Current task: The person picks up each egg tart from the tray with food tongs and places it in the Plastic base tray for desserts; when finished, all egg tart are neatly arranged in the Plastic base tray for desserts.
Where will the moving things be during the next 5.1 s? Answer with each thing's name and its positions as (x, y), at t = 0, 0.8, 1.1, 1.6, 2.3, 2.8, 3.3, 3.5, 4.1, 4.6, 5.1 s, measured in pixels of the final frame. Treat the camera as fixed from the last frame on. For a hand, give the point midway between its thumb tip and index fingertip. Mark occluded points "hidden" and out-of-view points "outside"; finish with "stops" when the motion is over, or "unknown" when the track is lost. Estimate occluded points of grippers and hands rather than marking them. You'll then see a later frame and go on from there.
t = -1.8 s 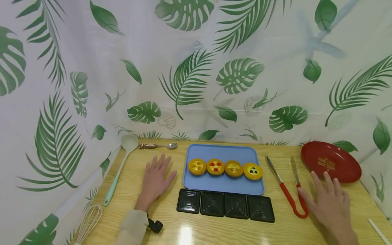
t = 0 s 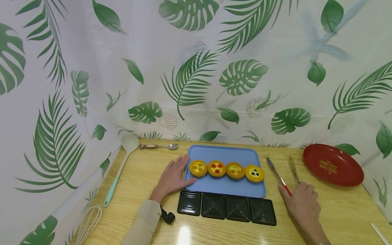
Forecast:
red-handled metal tongs: (292, 184) (289, 183) (281, 190) (279, 195) (279, 194) (280, 194) (281, 193) (281, 192) (273, 193) (263, 196) (256, 196)
egg tart with blueberries: (255, 174) (255, 174) (255, 174) (255, 174) (255, 173) (255, 173) (256, 172) (256, 171) (246, 172) (236, 176) (228, 177)
right hand: (288, 183) (287, 179) (279, 185) (276, 188) (273, 188) (273, 188) (275, 185) (275, 185) (268, 187) (260, 188) (253, 190)

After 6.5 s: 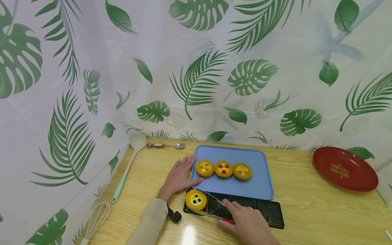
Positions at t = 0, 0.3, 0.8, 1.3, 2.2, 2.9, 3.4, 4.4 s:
red-handled metal tongs: (225, 213) (225, 214) (229, 213) (244, 201) (267, 189) (268, 189) (268, 189) (270, 185)
right hand: (224, 205) (223, 205) (227, 203) (241, 191) (263, 181) (263, 181) (263, 181) (265, 178)

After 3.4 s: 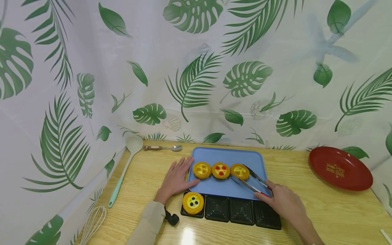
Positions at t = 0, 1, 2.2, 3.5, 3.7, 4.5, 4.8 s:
red-handled metal tongs: (265, 190) (267, 186) (262, 199) (250, 219) (250, 219) (255, 197) (252, 192)
egg tart with yellow fruit: (240, 171) (242, 167) (232, 181) (216, 204) stops
right hand: (260, 182) (262, 179) (256, 193) (244, 211) (245, 210) (250, 191) (248, 185)

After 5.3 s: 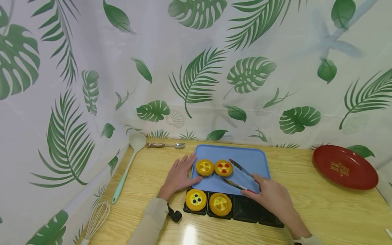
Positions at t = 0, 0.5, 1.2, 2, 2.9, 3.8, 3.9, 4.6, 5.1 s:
red-handled metal tongs: (252, 185) (250, 180) (247, 180) (248, 180) (248, 180) (251, 179) (253, 179) (273, 196) (285, 216)
egg tart with red berries: (224, 168) (224, 168) (224, 168) (224, 165) (225, 166) (227, 163) (228, 164) (240, 177) (250, 194)
right hand: (249, 180) (248, 174) (245, 175) (246, 175) (246, 175) (249, 173) (251, 173) (266, 189) (277, 205)

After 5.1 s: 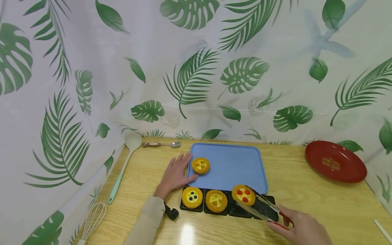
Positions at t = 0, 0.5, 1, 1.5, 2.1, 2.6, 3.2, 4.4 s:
red-handled metal tongs: (277, 217) (275, 221) (277, 220) (273, 203) (251, 178) (237, 175) (228, 170) (229, 168)
right hand: (270, 206) (267, 213) (270, 211) (267, 201) (248, 179) (236, 176) (227, 168) (229, 166)

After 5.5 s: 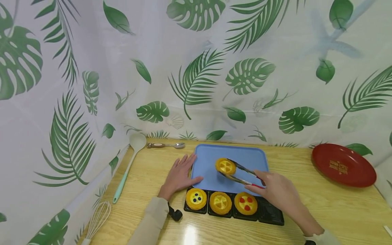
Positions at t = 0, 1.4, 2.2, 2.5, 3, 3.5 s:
red-handled metal tongs: (254, 179) (306, 218) (307, 235) (307, 234) (314, 219) (305, 191)
egg tart with yellow fruit: (225, 167) (271, 190) (271, 207) stops
right hand: (251, 179) (296, 212) (298, 228) (297, 229) (305, 216) (297, 189)

